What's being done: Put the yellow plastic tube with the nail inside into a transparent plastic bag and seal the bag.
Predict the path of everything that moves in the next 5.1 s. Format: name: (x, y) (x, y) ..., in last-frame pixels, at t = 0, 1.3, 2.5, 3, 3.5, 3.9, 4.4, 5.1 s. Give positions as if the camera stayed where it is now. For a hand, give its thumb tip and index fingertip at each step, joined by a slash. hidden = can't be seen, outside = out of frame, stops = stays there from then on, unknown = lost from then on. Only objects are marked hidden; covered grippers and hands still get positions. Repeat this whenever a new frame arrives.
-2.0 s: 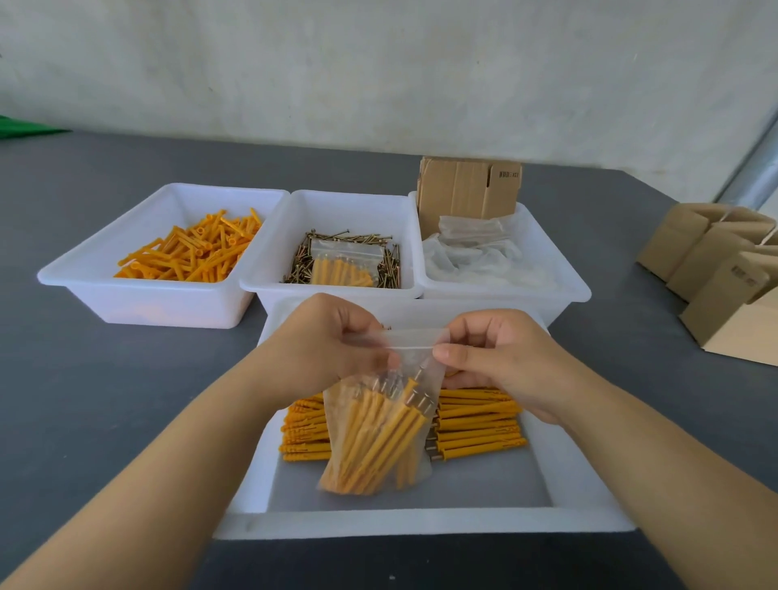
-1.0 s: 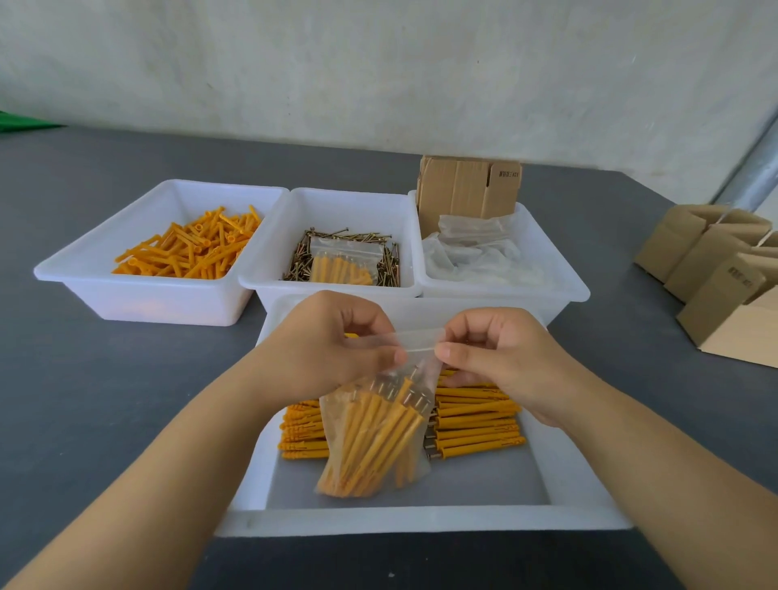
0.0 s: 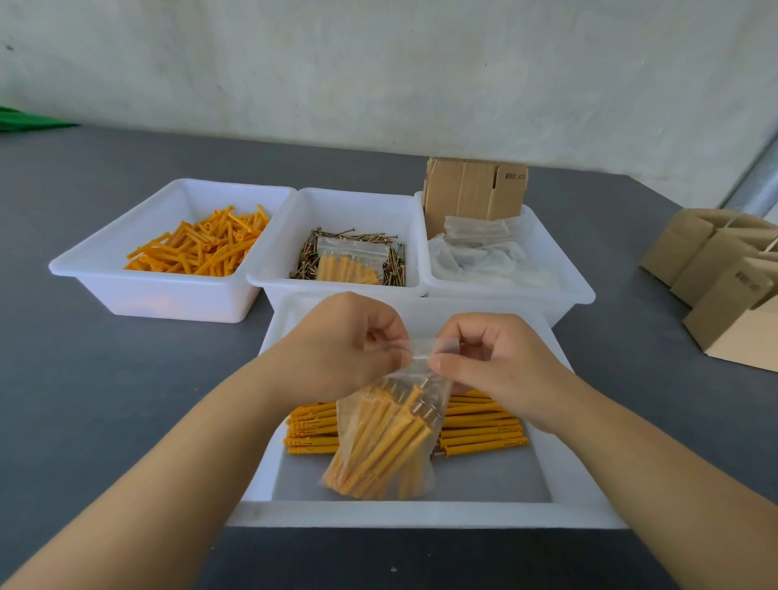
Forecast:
clear zip bag of yellow tubes: (389, 426) (388, 427) (408, 419) (406, 422) (382, 397) (396, 380) (384, 237) (332, 261)
left hand: (408, 354)/(407, 355) (399, 363)/(394, 363) (371, 353)/(364, 345) (403, 363)/(402, 358) (373, 335)/(353, 335) (400, 345)/(431, 336) (359, 274)/(382, 286) (371, 305)/(386, 314)
right hand: (430, 359)/(438, 365) (421, 361)/(427, 370) (430, 361)/(441, 373) (414, 362)/(424, 371) (450, 364)/(463, 372) (464, 304)/(456, 318) (406, 251)/(399, 249) (475, 283)/(481, 268)

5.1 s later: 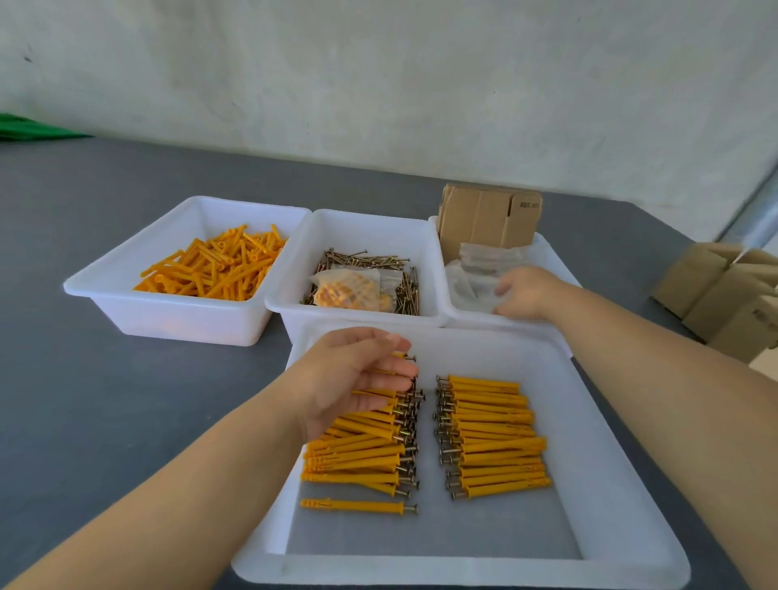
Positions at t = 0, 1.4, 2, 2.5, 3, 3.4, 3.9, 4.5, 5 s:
clear zip bag: hidden (435, 321) (423, 392) (460, 362) (464, 324) (451, 321) (453, 324) (455, 404) (425, 383)
left hand: (397, 338)/(410, 347) (410, 328)/(417, 325) (391, 324)/(401, 343) (451, 425)/(452, 388) (394, 342)/(404, 358) (380, 327)/(398, 337) (390, 320)/(398, 344) (443, 410)/(459, 369) (408, 362)/(420, 356)
right hand: (494, 313)/(499, 297) (452, 328)/(440, 329) (467, 314)/(438, 375) (497, 307)/(489, 332) (543, 290)/(521, 319) (528, 303)/(514, 302) (511, 316)/(499, 324) (482, 371)/(481, 373) (463, 366)/(462, 322)

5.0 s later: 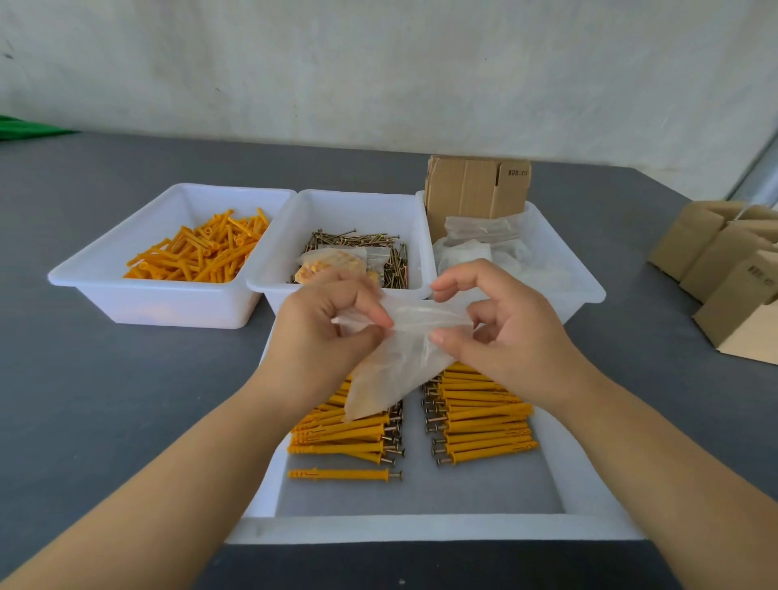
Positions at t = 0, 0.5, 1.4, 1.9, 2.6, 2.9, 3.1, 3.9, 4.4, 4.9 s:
clear zip bag: (399, 350) (411, 406) (446, 429) (391, 424) (415, 427) (417, 429) (421, 430) (394, 428) (383, 430) (386, 433)
pair of yellow tubes with nails: hidden hidden hidden hidden hidden (490, 307) (446, 282) (415, 442) (405, 452) (406, 454)
left hand: (384, 332)/(392, 324) (387, 332)/(386, 324) (419, 367)/(405, 371) (371, 331)/(344, 357) (392, 359)/(394, 364) (396, 356)/(404, 368) (400, 362)/(405, 375) (391, 341)/(389, 363) (387, 343)/(367, 367) (389, 351)/(377, 373)
right hand: (435, 331)/(433, 287) (432, 406)/(430, 407) (439, 334)/(431, 352) (480, 420)/(470, 404) (471, 404)/(479, 409) (492, 292)/(486, 276) (459, 260)/(457, 247) (415, 332)/(414, 347) (477, 464)/(473, 458) (479, 464)/(487, 452)

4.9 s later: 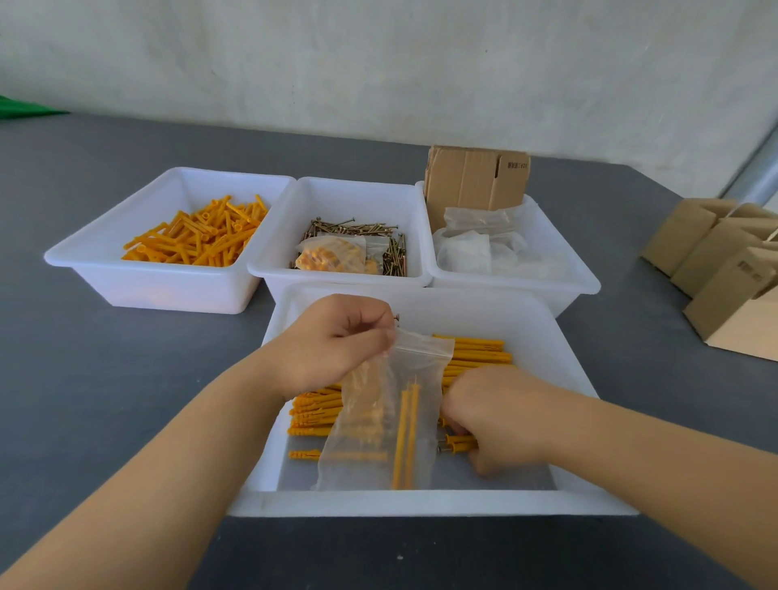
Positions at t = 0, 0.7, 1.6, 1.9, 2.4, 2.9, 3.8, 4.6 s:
pair of yellow tubes with nails: (462, 443) (437, 286) hidden hidden hidden hidden hidden hidden
pair of yellow tubes with nails: hidden hidden hidden (458, 433) (500, 353) (424, 287) hidden hidden
pair of yellow tubes with nails: hidden hidden hidden hidden hidden hidden (458, 409) (481, 319)
left hand: (390, 335)/(378, 355) (405, 338)/(408, 353) (398, 333)/(397, 354) stops
right hand: (475, 446)/(483, 434) (435, 285)/(431, 276) (464, 428)/(460, 418) (473, 428)/(476, 424) (501, 359)/(488, 346) (425, 287)/(422, 277) (470, 405)/(474, 401) (489, 310)/(483, 304)

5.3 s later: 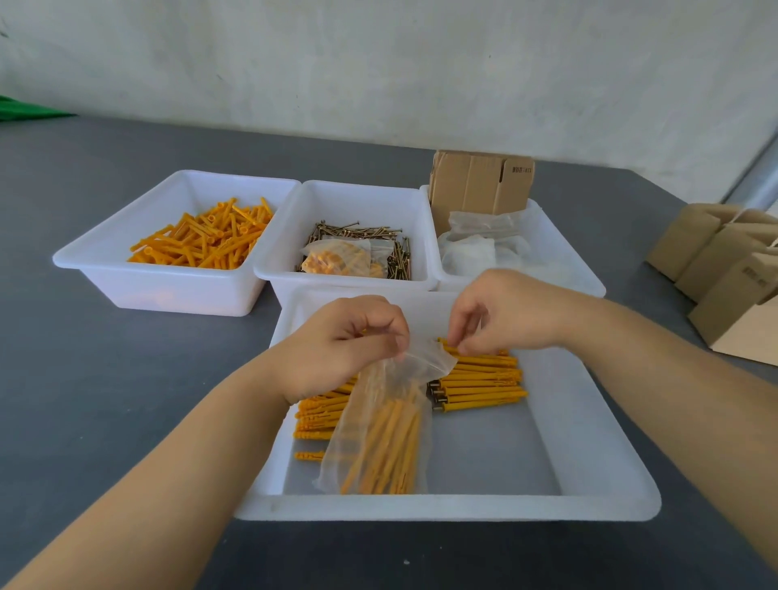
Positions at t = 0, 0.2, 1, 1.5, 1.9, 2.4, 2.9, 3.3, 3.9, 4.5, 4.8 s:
pair of yellow tubes with nails: hidden hidden (477, 364) (411, 323) (380, 412) hidden hidden hidden hidden hidden hidden
pair of yellow tubes with nails: hidden hidden hidden hidden hidden hidden hidden (463, 405) (493, 341) (437, 318) (423, 357)
right hand: (461, 350)/(448, 346) (469, 407)/(458, 391) (481, 384)/(476, 370) (413, 326)/(413, 319) (456, 337)/(420, 348) (452, 357)/(420, 373) (477, 411)/(464, 392) (480, 405)/(486, 400) (483, 343)/(478, 354) (438, 299)/(431, 307) (434, 328)/(432, 323)

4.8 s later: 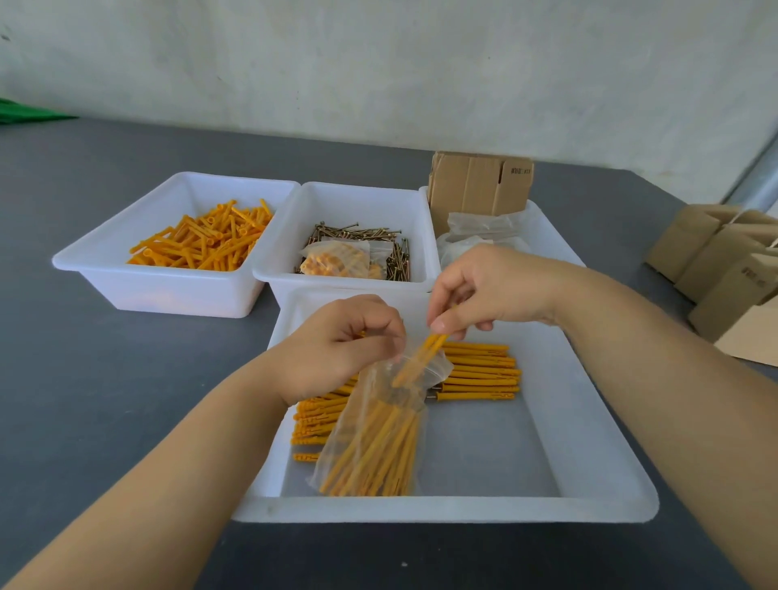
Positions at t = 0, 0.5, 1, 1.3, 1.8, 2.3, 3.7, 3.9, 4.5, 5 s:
pair of yellow tubes with nails: hidden hidden hidden hidden hidden hidden hidden (458, 396) (428, 322) hidden
right hand: (432, 329)/(430, 325) (421, 353)/(395, 357) (464, 357)/(455, 345) (469, 383)/(462, 359) (467, 384)/(467, 370) (482, 330)/(486, 332) (467, 390)/(460, 386) (473, 389)/(468, 387) (426, 319)/(425, 306) (460, 362)/(443, 359)

